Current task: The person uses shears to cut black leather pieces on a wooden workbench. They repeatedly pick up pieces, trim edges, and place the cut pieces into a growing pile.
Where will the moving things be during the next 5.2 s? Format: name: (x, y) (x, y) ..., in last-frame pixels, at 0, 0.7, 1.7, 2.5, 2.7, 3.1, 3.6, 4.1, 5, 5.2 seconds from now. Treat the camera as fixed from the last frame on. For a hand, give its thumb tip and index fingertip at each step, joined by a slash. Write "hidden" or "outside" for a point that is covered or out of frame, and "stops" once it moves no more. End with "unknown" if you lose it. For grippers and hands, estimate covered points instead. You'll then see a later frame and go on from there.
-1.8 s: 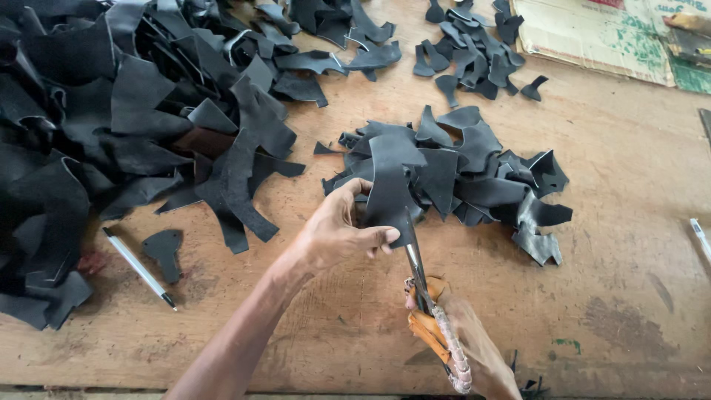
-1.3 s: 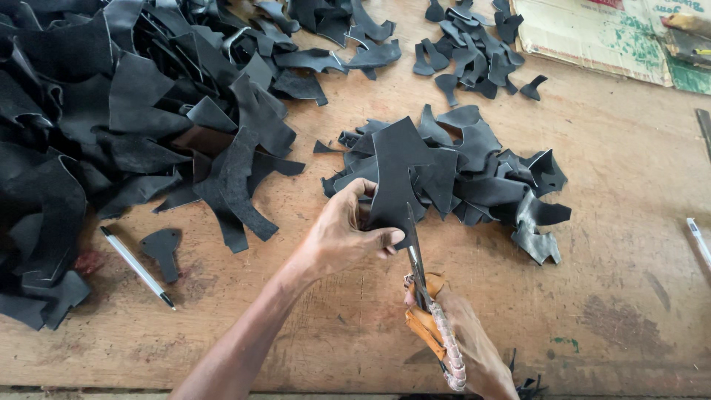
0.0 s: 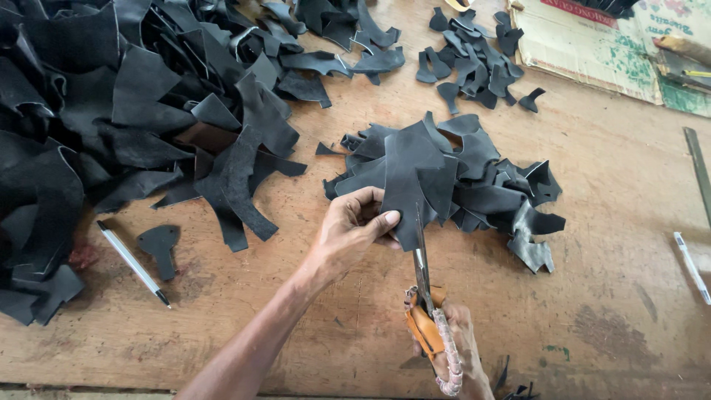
shears with orange wrapped handles: (427, 302) (426, 304) (441, 295) (444, 291) (444, 291) (441, 292) (439, 283) (449, 288) (445, 301) (441, 298)
black leather piece: (409, 183) (409, 188) (421, 190) (413, 200) (412, 199) (410, 202) (407, 200) (418, 193) (440, 215) (446, 213)
left hand: (397, 213)/(402, 207) (402, 219)/(408, 213) (412, 218)/(425, 208) (415, 225)/(429, 217) (414, 226)/(426, 225) (416, 228)/(428, 228) (423, 223)/(429, 229) (422, 224)/(429, 234) (431, 250)/(440, 247) (422, 238)/(424, 231)
right hand: (419, 308)/(409, 310) (417, 309)/(409, 305) (431, 289)/(417, 291) (441, 296)/(421, 301) (439, 291)/(419, 296) (446, 301)/(421, 299) (418, 289)/(418, 287) (442, 295)/(430, 293) (435, 291)/(427, 289) (428, 290)/(423, 283)

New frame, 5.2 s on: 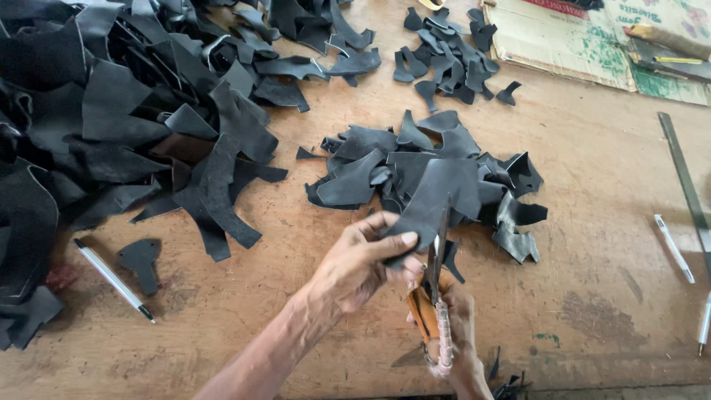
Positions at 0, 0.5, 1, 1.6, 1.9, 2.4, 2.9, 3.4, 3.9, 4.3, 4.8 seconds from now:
shears with orange wrapped handles: (433, 293) (431, 290) (432, 283) (441, 286) (442, 287) (429, 285) (438, 278) (444, 283) (431, 300) (424, 299) (436, 296)
black leather piece: (431, 209) (428, 216) (427, 212) (425, 213) (422, 215) (413, 215) (420, 215) (418, 217) (408, 232) (403, 240) (390, 200)
left hand: (408, 235)/(411, 229) (414, 219)/(414, 225) (415, 218)/(415, 224) (417, 215)/(424, 218) (420, 216)/(424, 220) (413, 210)/(416, 220) (421, 211)/(427, 213) (424, 215)/(428, 214) (414, 234)/(417, 239) (411, 250)/(413, 236) (382, 201)/(369, 197)
right hand: (420, 287)/(415, 280) (411, 281)/(408, 286) (410, 287)/(410, 281) (424, 284)/(418, 285) (442, 289)/(426, 289) (420, 284)/(408, 279) (427, 273)/(417, 277) (443, 286)/(424, 285) (439, 291)/(411, 296) (422, 299)/(408, 300) (437, 310)/(423, 293)

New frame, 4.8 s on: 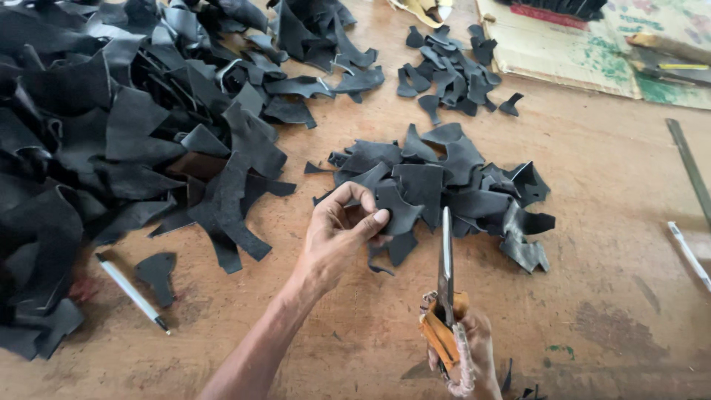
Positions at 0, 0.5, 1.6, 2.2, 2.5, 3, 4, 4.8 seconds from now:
shears with orange wrapped handles: (446, 308) (427, 293) (440, 284) (444, 287) (444, 291) (438, 283) (445, 283) (452, 289)
black leather piece: (397, 211) (401, 205) (421, 203) (423, 204) (422, 208) (426, 213) (431, 213) (428, 221)
left hand: (388, 212)/(376, 209) (394, 223)/(387, 190) (414, 221)/(411, 191) (414, 219)/(417, 190) (416, 220)/(419, 189) (419, 214)/(426, 215) (422, 210)/(429, 213) (426, 216)/(425, 222)
right hand: (447, 321)/(432, 304) (411, 297)/(404, 287) (422, 283)/(417, 273) (444, 293)/(420, 285) (433, 290)/(421, 286) (427, 283)/(417, 272) (434, 281)/(421, 279) (444, 292)/(432, 290)

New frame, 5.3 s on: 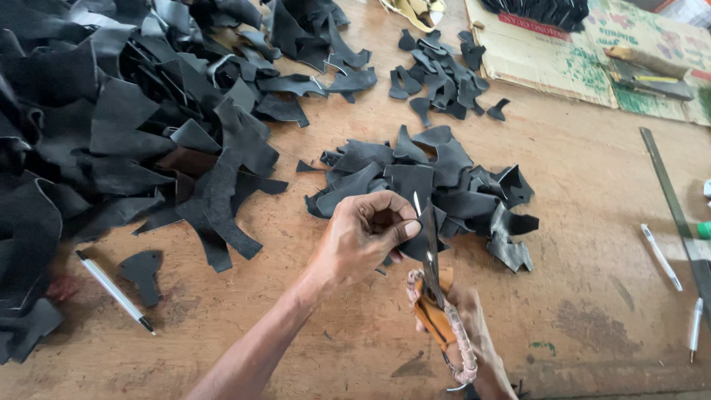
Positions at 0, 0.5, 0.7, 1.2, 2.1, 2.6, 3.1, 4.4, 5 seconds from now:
shears with orange wrapped handles: (437, 293) (442, 290) (443, 290) (440, 291) (431, 298) (419, 306) (416, 329) (434, 306) (431, 316)
black leather piece: (418, 236) (424, 237) (426, 237) (425, 236) (418, 242) (406, 254) (401, 280) hidden hidden
left hand: (418, 225)/(415, 225) (423, 228)/(418, 230) (425, 228)/(421, 230) (420, 230)/(419, 234) (416, 236)/(415, 242) (407, 243)/(403, 255) (405, 265)/(403, 277) (401, 284)/(403, 281) (376, 273)/(369, 269)
right hand: (421, 290)/(413, 295) (427, 291)/(421, 291) (431, 291)/(421, 293) (447, 290)/(415, 288) (433, 295)/(408, 301) (409, 307)/(401, 310) (408, 324)/(400, 332) (439, 314)/(414, 310) (440, 322)/(413, 317)

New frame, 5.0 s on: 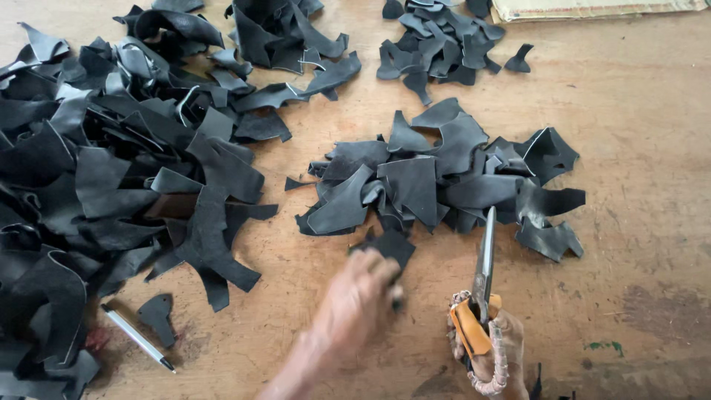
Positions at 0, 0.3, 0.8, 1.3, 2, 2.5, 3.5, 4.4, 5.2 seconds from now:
shears with orange wrapped handles: (479, 307) (489, 305) (485, 332) (466, 331) (440, 299) (445, 297) (429, 312) (437, 309) (441, 305)
black leather offcut: (388, 247) (402, 275) (397, 273) (357, 218) (370, 241) (373, 240) (376, 218) (376, 220) (382, 212)
left hand: (398, 277)/(392, 272) (406, 286)/(403, 262) (395, 255)/(384, 247) (358, 227)/(349, 208) (393, 244)/(384, 227) (396, 242)/(387, 223) (382, 221)/(378, 202) (376, 219)/(367, 203) (386, 224)/(375, 201)
right hand: (489, 313)/(459, 308) (494, 316)/(464, 308) (482, 327)/(456, 316) (454, 343)/(452, 330) (429, 302)/(421, 290) (436, 292)/(426, 293) (444, 316)/(416, 318) (455, 317)/(410, 327) (455, 315)/(427, 313)

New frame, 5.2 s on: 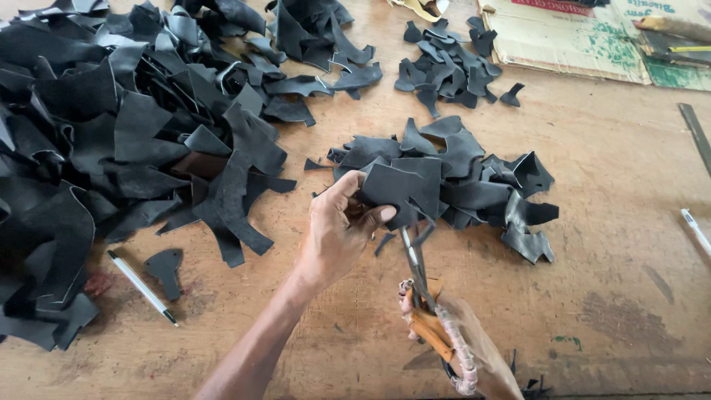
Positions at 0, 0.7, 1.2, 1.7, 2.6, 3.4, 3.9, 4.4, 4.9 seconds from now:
shears with orange wrapped handles: (425, 298) (427, 288) (434, 287) (437, 286) (436, 288) (438, 285) (442, 282) (445, 279) (447, 278)
black leather offcut: (396, 193) (407, 199) (411, 198) (413, 196) (412, 198) (418, 208) (420, 211) (419, 211) (425, 213)
left hand: (391, 211)/(383, 188) (403, 223)/(392, 199) (411, 223)/(404, 200) (412, 216)/(409, 198) (412, 214)/(411, 200) (407, 210)/(413, 202) (414, 214)/(421, 206) (414, 210)/(422, 205) (416, 212)/(426, 208)
right hand: (439, 305)/(411, 306) (415, 297)/(407, 282) (425, 275)/(413, 282) (423, 283)/(417, 280) (430, 290)/(416, 295) (423, 282)/(414, 280) (439, 278)/(418, 278) (460, 285)/(422, 275) (454, 285)/(423, 286)

